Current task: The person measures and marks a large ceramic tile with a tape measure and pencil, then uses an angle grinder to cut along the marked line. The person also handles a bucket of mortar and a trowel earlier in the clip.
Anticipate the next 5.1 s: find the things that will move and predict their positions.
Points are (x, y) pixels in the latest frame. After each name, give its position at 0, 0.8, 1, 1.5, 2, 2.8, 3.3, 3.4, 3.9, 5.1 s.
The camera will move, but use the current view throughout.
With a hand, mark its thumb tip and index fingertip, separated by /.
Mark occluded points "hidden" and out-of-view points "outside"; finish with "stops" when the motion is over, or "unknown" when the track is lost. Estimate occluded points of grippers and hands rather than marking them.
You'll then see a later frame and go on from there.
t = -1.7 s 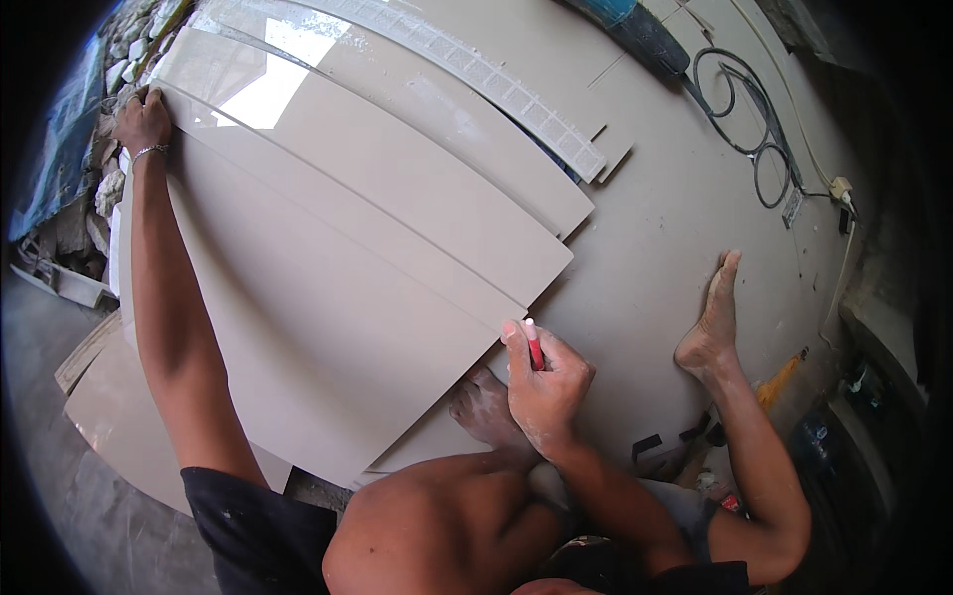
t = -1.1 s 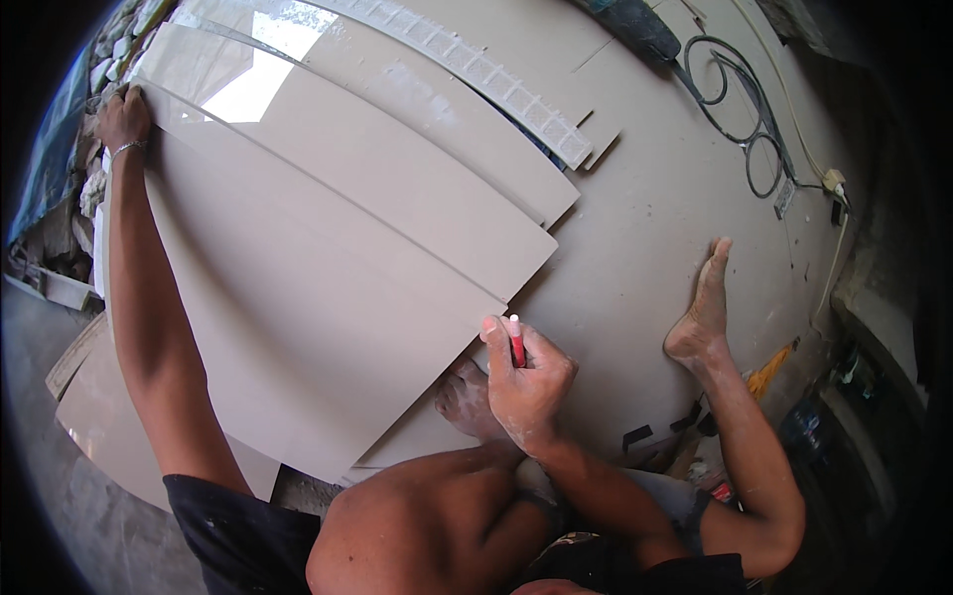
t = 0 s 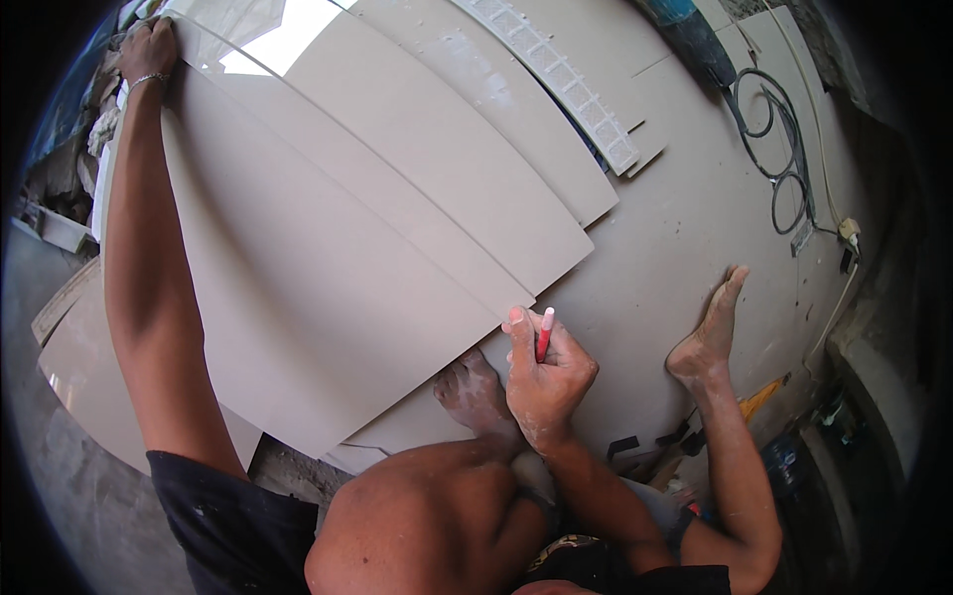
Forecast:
red marking pencil: (545, 335) (550, 327) (549, 324) (545, 327) (690, 205) hidden hidden outside outside outside
long narrow beige tile strip: (348, 158) (324, 128) (323, 123) (320, 128) (310, 124) (299, 102) stops
left hand: (164, 23)/(158, 19) (174, 26)/(174, 21) (173, 27)/(174, 22) (170, 28)/(171, 22) (297, 114)/(216, 55) (331, 144)/(291, 103) (344, 153)/(287, 88) stops
right hand: (520, 317)/(519, 317) (523, 309)/(524, 313) (522, 310)/(524, 315) (519, 313)/(523, 325) (701, 181)/(670, 172) unknown

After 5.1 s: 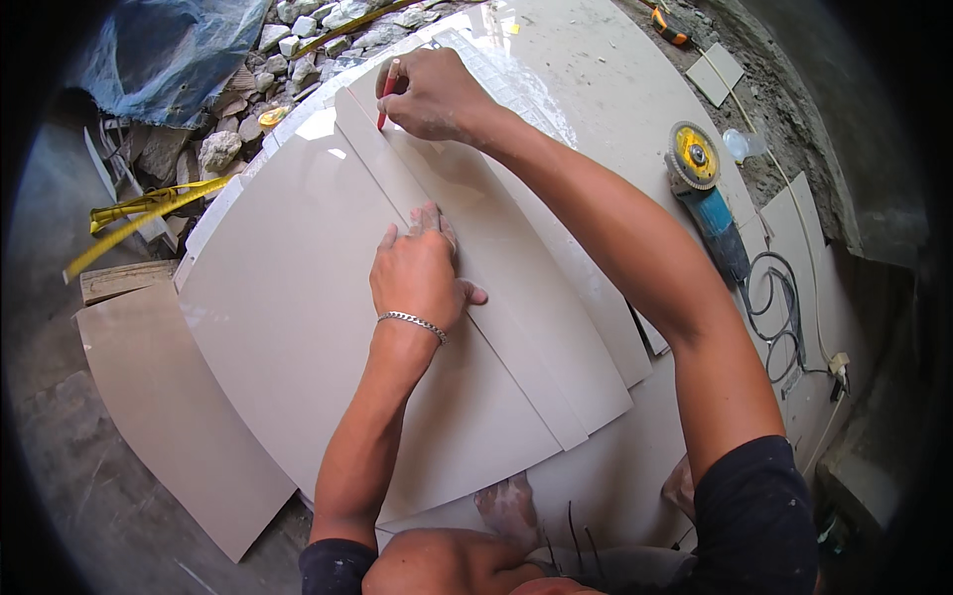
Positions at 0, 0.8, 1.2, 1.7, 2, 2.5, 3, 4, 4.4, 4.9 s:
red marking pencil: (387, 95) (358, 62) (424, 127) (452, 177) (391, 111) (471, 192) (525, 278) (624, 432) (618, 425) (604, 412)
long narrow beige tile strip: (448, 251) (446, 250) (450, 256) (449, 254) (436, 254) (448, 266) (452, 258) (461, 266) stops
left hand: (471, 299)/(436, 224) (471, 298)/(437, 232) (472, 299)/(431, 224) (469, 298)/(427, 235) (465, 299)/(423, 236) (467, 297)/(423, 227) (467, 291)/(426, 220) (461, 284)/(418, 219) (460, 281)/(415, 213) (458, 279)/(413, 208)
right hand: (387, 107)/(388, 100) (355, 72)/(355, 65) (421, 135)/(424, 130) (456, 186)/(450, 179) (387, 121)/(385, 114) (470, 203)/(468, 196) (531, 286)/(525, 286) (622, 437)/(622, 430) (612, 433)/(614, 427) (598, 415)/(603, 409)

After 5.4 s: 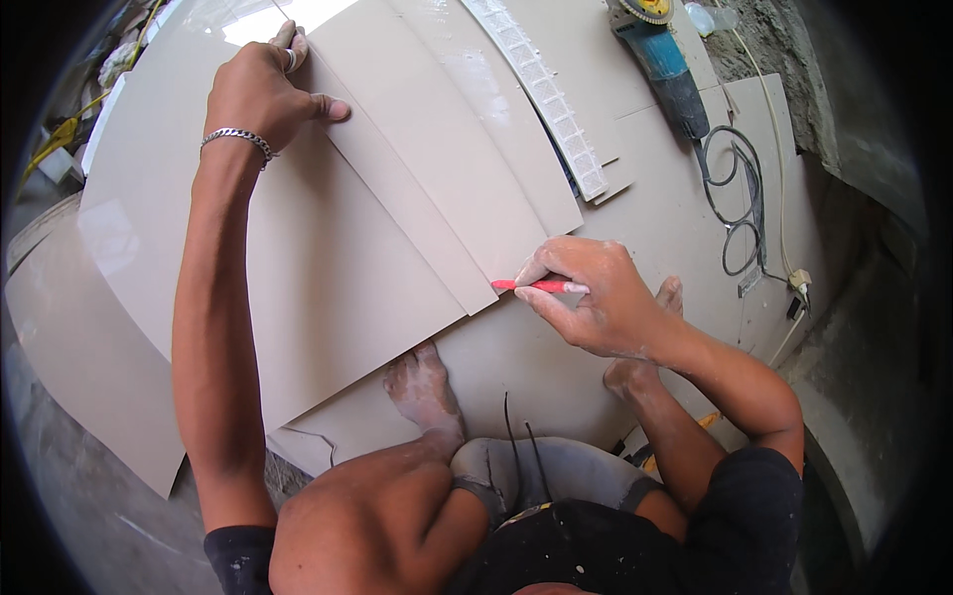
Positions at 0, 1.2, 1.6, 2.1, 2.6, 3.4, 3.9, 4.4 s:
red marking pencil: (539, 286) (405, 72) (446, 128) (372, 36) outside outside outside (359, 15)
left hand: (335, 113)/(289, 48) (336, 110)/(292, 78) (341, 110)/(296, 81) (343, 120)/(299, 75) (352, 138)/(310, 57) (360, 137)/(320, 63) (349, 136)/(317, 63) (346, 133)/(307, 56)
right hand: (532, 292)/(536, 283) (390, 94)/(393, 93) (429, 144)/(435, 138) (358, 52)/(360, 54) outside outside outside (341, 28)/(352, 24)

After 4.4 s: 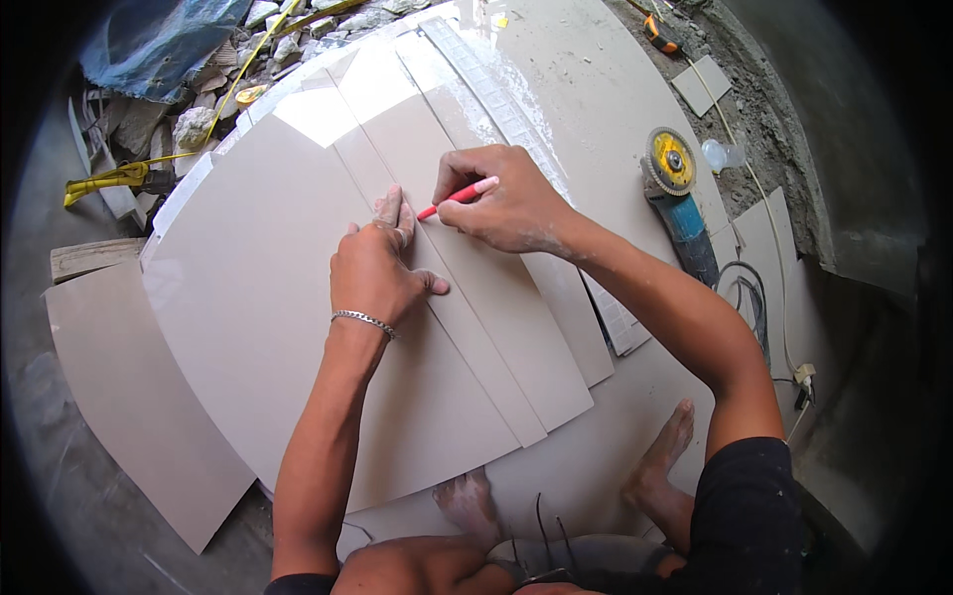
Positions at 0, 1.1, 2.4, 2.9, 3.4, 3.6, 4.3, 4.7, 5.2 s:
red marking pencil: (459, 198) (560, 382) (562, 475) (605, 485) (642, 414) (648, 418) (479, 421) (425, 437) (668, 316)
long narrow beige tile strip: (421, 248) (405, 244) (425, 245) (471, 251) (547, 186) (550, 198) (542, 179) stops
left hand: (433, 292)/(400, 210) (423, 272)/(387, 211) (292, 84)/(288, 86) (326, 56)/(323, 53) (450, 39)/(441, 34) (459, 43)/(446, 39) (476, 360)/(489, 358) (403, 373)/(430, 359) (451, 406)/(471, 399)
right hand: (445, 209)/(452, 204) (551, 389)/(553, 382) (532, 444)/(531, 439) (584, 450)/(590, 448) (615, 384)/(617, 388) (630, 390)/(630, 387) (513, 414)/(519, 398) (467, 436)/(469, 423) (668, 335)/(672, 335)

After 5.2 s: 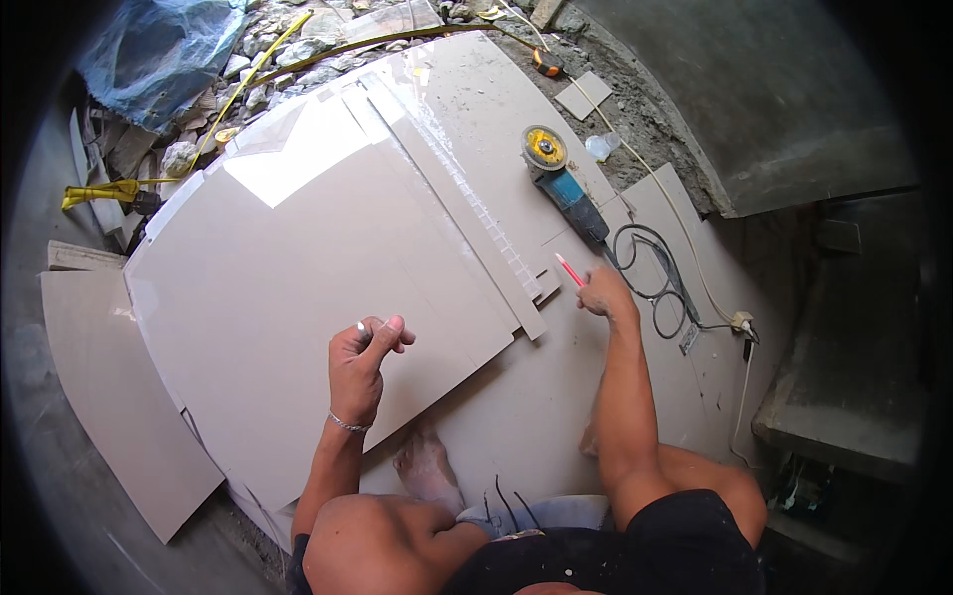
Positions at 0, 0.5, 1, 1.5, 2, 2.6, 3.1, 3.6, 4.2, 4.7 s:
red marking pencil: (573, 274) (596, 322) stops
large glossy beige tile: (310, 280) (310, 280) (310, 280) (310, 280) (310, 280) (310, 280) (310, 280) (312, 295) (305, 286) (286, 291)
teal angle grinder with yellow disc: (563, 189) (563, 189) (563, 189) (563, 189) (566, 189) (584, 201) (586, 202) (561, 190) stops
left hand: (386, 318)/(403, 321) (330, 280)/(416, 262) (347, 285)/(440, 250) (332, 315)/(453, 300) (342, 315)/(352, 311) (345, 311)/(292, 280) (350, 303)/(294, 273) (253, 419)/(221, 434) (256, 472)/(263, 488) (232, 466)/(240, 479)
right hand: (581, 295)/(587, 296) (629, 230)/(607, 219) (387, 384)/(372, 253) (467, 230)/(497, 169) (564, 224)/(595, 196) (576, 219)/(602, 201) (581, 222)/(603, 203) (471, 271)/(480, 248) (452, 248)/(462, 257) (427, 254)/(443, 262)

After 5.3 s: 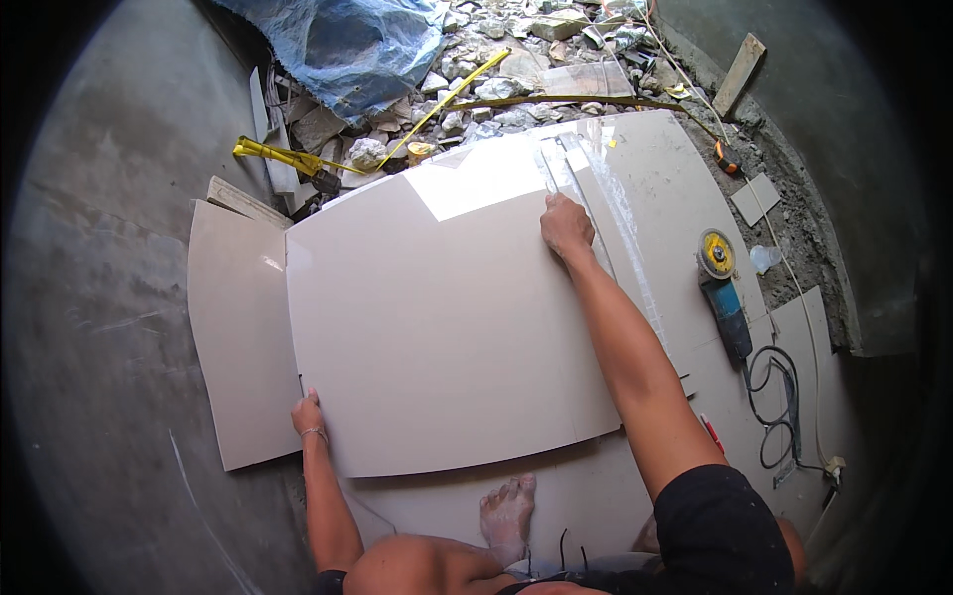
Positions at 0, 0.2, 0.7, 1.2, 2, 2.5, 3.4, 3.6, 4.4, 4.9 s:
teal angle grinder with yellow disc: (722, 299) (722, 299) (722, 299) (722, 299) (722, 299) (722, 299) (722, 294) (723, 294) (707, 316) (605, 324)
left hand: (312, 386)/(316, 402) (310, 386)/(316, 400) (314, 393)/(314, 404) (313, 389)/(317, 401) (322, 368)/(298, 378) (495, 316)/(472, 272) (525, 387)/(497, 341) (531, 394)/(503, 347) (670, 455)/(673, 392) (624, 421)/(602, 383)
right hand: (550, 199)/(554, 206) (550, 197)/(556, 204) (537, 167)/(557, 183) (540, 163)/(556, 177) (572, 250)/(592, 254) (684, 305)/(719, 281) (719, 332)/(750, 318) (718, 323)/(748, 310) (698, 375)/(669, 337) (596, 367)/(603, 347)

